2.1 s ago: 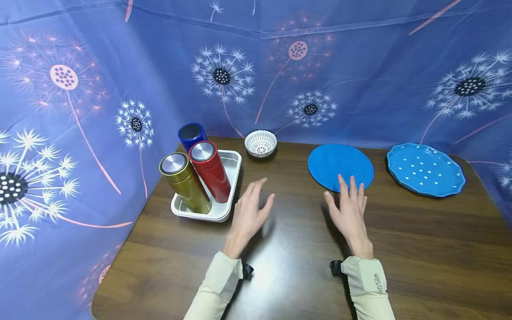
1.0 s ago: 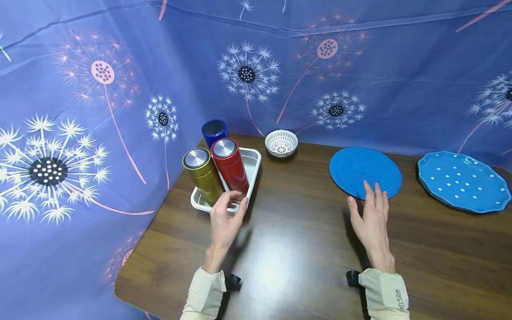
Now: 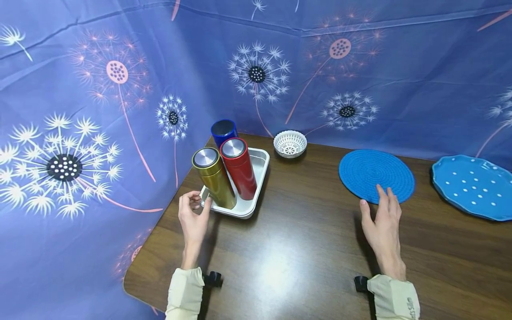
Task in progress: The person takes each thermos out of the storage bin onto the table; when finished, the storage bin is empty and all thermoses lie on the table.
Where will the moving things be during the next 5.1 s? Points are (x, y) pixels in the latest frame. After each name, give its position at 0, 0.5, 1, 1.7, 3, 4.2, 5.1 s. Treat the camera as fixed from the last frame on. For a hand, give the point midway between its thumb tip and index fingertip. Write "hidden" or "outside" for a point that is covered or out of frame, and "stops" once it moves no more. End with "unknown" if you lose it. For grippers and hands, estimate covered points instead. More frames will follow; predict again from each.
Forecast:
right hand: (379, 195) (379, 195) (378, 194) (348, 189) (280, 171) (244, 165) (246, 163)

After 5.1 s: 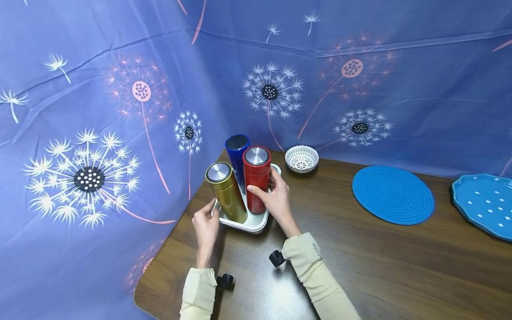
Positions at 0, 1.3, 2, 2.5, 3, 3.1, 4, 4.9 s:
red thermos: (257, 180) (324, 173) (383, 197) (414, 210) (424, 215) (424, 215) (425, 214) (421, 217)
right hand: (259, 176) (330, 175) (390, 198) (424, 210) (434, 214) (435, 214) (440, 213) (424, 239)

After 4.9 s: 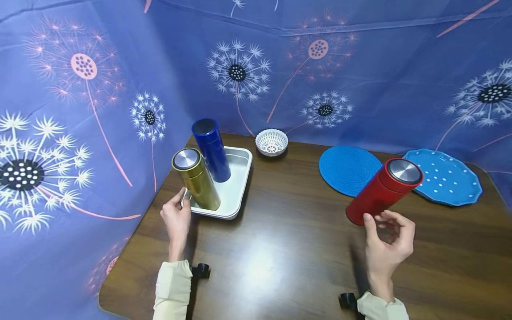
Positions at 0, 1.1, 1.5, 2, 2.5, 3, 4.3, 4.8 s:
gold thermos: (197, 180) (197, 180) (197, 180) (197, 180) (197, 180) (195, 179) (230, 159) (269, 161)
right hand: (384, 214) (262, 185) (234, 177) (215, 174) (203, 175) (197, 178) (236, 159) (273, 164)

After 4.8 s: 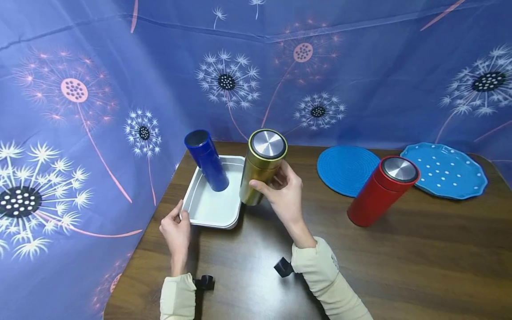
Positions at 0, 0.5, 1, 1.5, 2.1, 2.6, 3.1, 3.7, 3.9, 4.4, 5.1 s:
gold thermos: (261, 167) (297, 176) (319, 182) (324, 185) stops
right hand: (263, 171) (300, 178) (324, 183) (330, 185) (331, 186) (331, 187) (340, 190) (328, 212) (309, 217) (271, 203) (232, 162)

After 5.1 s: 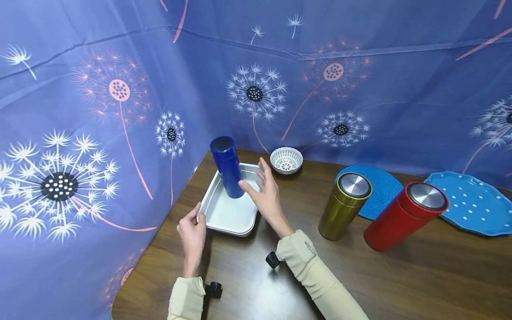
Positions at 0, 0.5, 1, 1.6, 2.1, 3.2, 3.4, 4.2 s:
blue thermos: (229, 167) (229, 167) (228, 167) (228, 167) (232, 168) (278, 167) (284, 173) (288, 198)
right hand: (255, 170) (242, 157) (235, 157) (230, 160) (234, 159) (281, 166) (288, 172) (293, 194)

